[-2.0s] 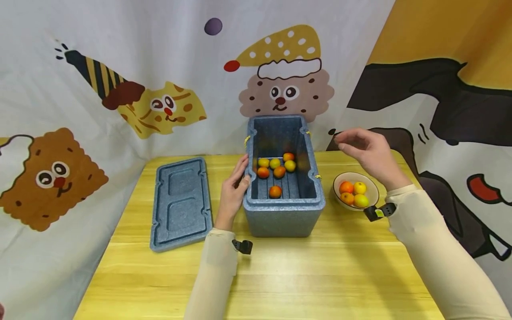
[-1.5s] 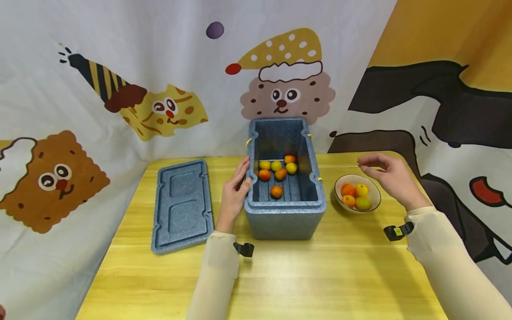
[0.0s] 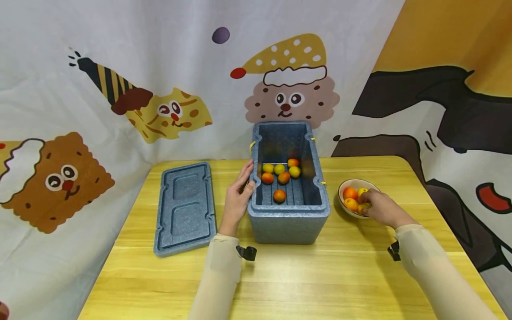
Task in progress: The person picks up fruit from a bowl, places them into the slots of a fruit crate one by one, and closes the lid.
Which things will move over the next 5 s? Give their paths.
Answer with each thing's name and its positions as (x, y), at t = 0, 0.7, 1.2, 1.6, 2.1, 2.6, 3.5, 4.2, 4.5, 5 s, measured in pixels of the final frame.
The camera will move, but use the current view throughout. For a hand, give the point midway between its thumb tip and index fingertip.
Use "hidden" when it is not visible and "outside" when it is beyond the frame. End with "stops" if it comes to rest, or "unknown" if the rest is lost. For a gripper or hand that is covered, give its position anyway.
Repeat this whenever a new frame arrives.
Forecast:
yellow-green round fruit: (363, 208) (362, 208) (362, 208) (365, 198) (367, 165) (359, 149) (333, 130) (313, 116) (301, 118) (294, 121)
right hand: (363, 209) (361, 209) (361, 209) (365, 198) (370, 162) (363, 145) (334, 124) (314, 109) (302, 111) (294, 115)

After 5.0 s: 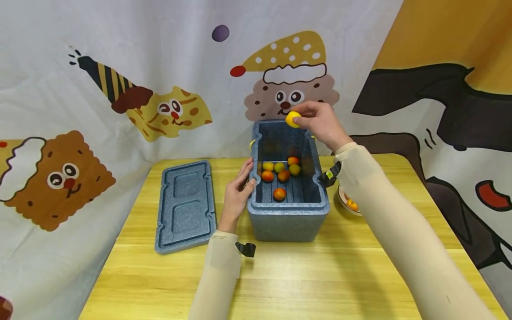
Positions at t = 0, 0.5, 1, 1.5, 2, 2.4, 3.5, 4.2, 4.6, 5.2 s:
yellow-green round fruit: (294, 119) (293, 120) (292, 119) (288, 121) (289, 120) (278, 160) stops
right hand: (294, 113) (293, 115) (292, 113) (289, 116) (290, 115) (293, 113) (315, 110) (355, 133) (366, 150) (367, 180)

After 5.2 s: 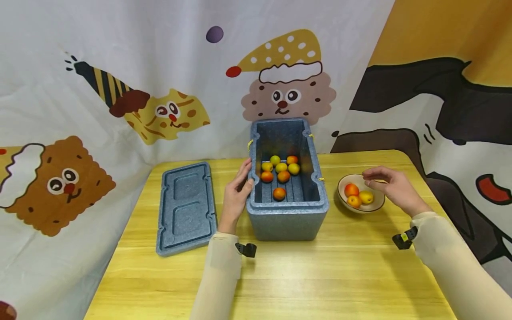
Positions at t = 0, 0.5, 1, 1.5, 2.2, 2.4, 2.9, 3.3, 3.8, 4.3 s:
yellow round fruit: (366, 197) (366, 197) (363, 195) (362, 195) (361, 194) (363, 192) (369, 185) (365, 168) (354, 146) (339, 129)
right hand: (366, 178) (365, 191) (363, 198) (362, 198) (362, 195) (363, 194) (367, 186) (365, 168) (354, 146) (339, 127)

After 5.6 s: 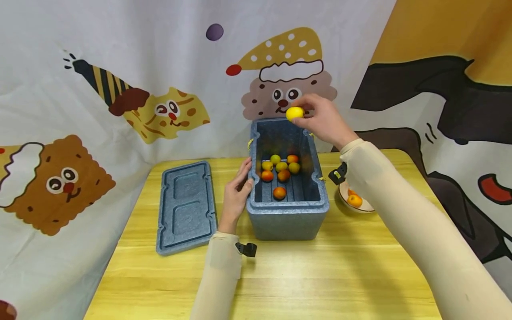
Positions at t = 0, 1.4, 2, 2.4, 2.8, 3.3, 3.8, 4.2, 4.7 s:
yellow round fruit: (294, 114) (286, 118) (286, 122) (273, 160) stops
right hand: (293, 113) (286, 116) (287, 121) (289, 119) (290, 121) (296, 120) (324, 121) (349, 136) (363, 162)

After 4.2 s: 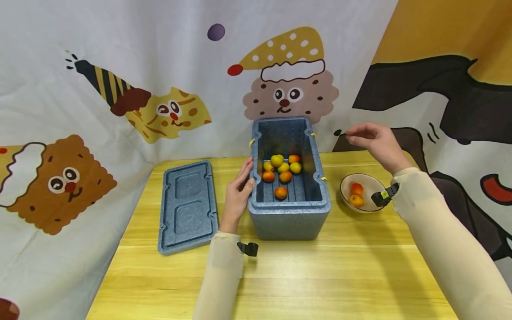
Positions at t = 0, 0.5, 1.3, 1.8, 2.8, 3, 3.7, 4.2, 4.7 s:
red-orange round fruit: (356, 189) (356, 189) (356, 189) (357, 190) (356, 189) (355, 189) (354, 189) (360, 176) (365, 154)
right hand: (351, 136) (365, 162) (365, 178) (360, 184) (355, 188) (355, 188) (354, 187) (362, 172) (367, 150)

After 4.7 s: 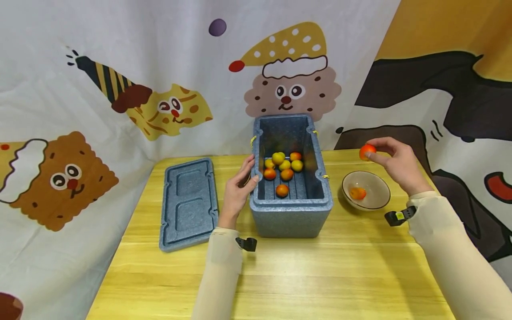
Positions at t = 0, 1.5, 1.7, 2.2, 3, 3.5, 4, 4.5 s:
red-orange round fruit: (367, 152) (309, 121) (305, 122) (296, 119) (288, 124) (289, 125) hidden hidden
right hand: (370, 148) (309, 116) (305, 117) (294, 114) (287, 120) (289, 117) (289, 115) (296, 115)

